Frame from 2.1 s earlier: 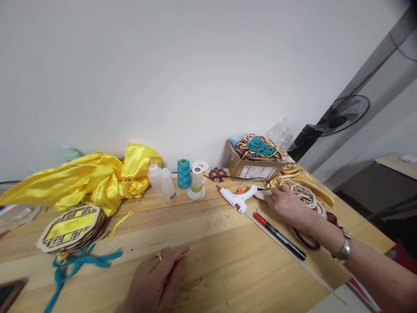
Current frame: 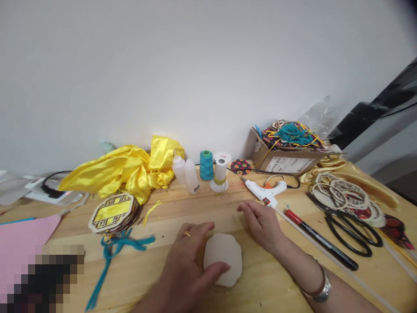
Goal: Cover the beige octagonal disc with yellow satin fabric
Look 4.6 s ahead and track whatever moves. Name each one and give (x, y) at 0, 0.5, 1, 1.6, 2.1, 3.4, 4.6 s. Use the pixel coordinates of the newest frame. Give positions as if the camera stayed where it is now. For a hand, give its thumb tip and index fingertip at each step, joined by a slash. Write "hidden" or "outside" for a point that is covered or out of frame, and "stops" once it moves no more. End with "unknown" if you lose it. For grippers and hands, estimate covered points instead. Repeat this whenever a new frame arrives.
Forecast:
beige octagonal disc: (223, 259) (220, 265) (205, 237) (208, 239) (206, 245) (199, 240) (201, 246)
left hand: (219, 262)/(214, 226) (227, 291)/(220, 231) (196, 227)/(208, 217) (196, 218)/(218, 213) (196, 221)/(222, 228) (186, 216)/(211, 214) (193, 222)/(212, 218)
right hand: (242, 205)/(238, 213) (237, 212)/(248, 226) (237, 205)/(237, 219) (217, 217)/(219, 224) (215, 218)/(212, 221) (218, 236)/(219, 248) (221, 237)/(221, 249)

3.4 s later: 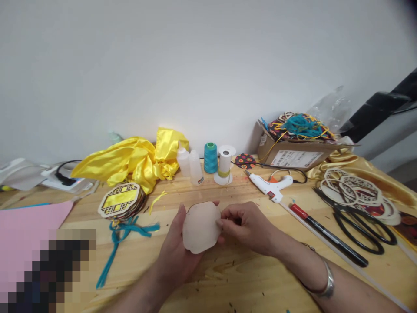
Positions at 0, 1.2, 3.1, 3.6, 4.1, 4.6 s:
beige octagonal disc: (201, 227) (203, 233) (209, 231) (205, 229) (200, 226) (194, 218)
black scissors: (350, 220) (350, 220) hidden hidden hidden (233, 212)
left hand: (189, 204)/(214, 203) (196, 210)/(215, 207) (197, 219)/(213, 203) (192, 215)/(202, 202) (191, 206)/(209, 200) (183, 201)/(199, 194)
right hand: (220, 225)/(221, 236) (224, 226)/(224, 238) (320, 206)/(327, 220) unknown

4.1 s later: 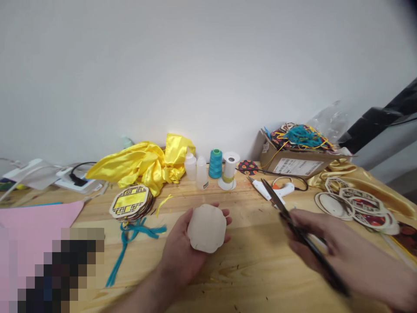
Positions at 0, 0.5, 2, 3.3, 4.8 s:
beige octagonal disc: (207, 229) (202, 220) (202, 228) (200, 218) (199, 216)
left hand: (199, 209)/(216, 203) (192, 204)/(206, 198) (197, 209)/(203, 205) (184, 200)/(203, 192) (186, 207)/(194, 194)

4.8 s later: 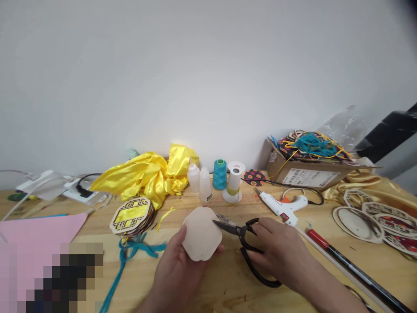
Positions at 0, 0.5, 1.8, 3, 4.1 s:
left hand: (188, 223)/(197, 207) (190, 224)/(200, 209) (195, 224)/(202, 209) stops

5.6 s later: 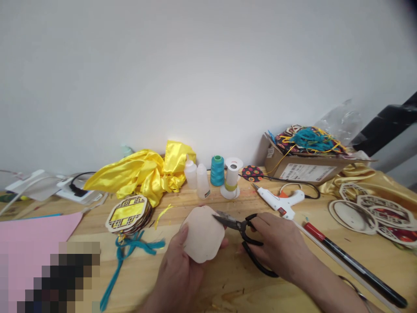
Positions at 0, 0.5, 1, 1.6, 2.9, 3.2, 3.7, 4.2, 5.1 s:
beige octagonal disc: (203, 234) (203, 235) (203, 234) (204, 234) (205, 235) (204, 235) (204, 235) (207, 236) (212, 236)
black scissors: (246, 232) (245, 232) (246, 234) (248, 236) (247, 230) (246, 230) (248, 232) (246, 233) (257, 226)
right hand: (246, 240)/(255, 235) (245, 239)/(255, 237) (243, 242)/(256, 241) (241, 246)/(259, 247) (249, 231)/(255, 230) (247, 232)/(254, 231) (244, 240)/(259, 239) (241, 241)/(254, 236) (240, 239)/(252, 242)

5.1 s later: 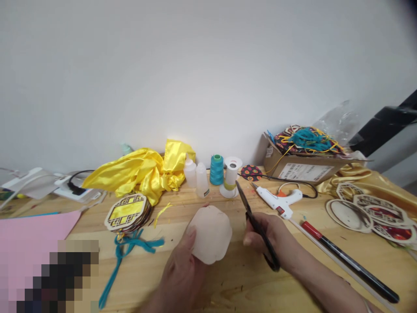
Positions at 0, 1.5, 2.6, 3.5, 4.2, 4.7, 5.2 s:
beige octagonal disc: (210, 234) (201, 228) stops
black scissors: (255, 224) (250, 230) (242, 233) stops
left hand: (194, 222)/(202, 207) (209, 231)/(213, 223) (205, 227)/(204, 210) (206, 228)/(207, 211) (204, 225)/(203, 209) (207, 228)/(202, 209) (207, 225)/(202, 207)
right hand: (238, 237)/(250, 240) (238, 245)/(248, 233) (241, 237)/(249, 234) (239, 240)/(248, 234) (242, 234)/(250, 230) (239, 239)/(248, 234) (238, 241)/(247, 237)

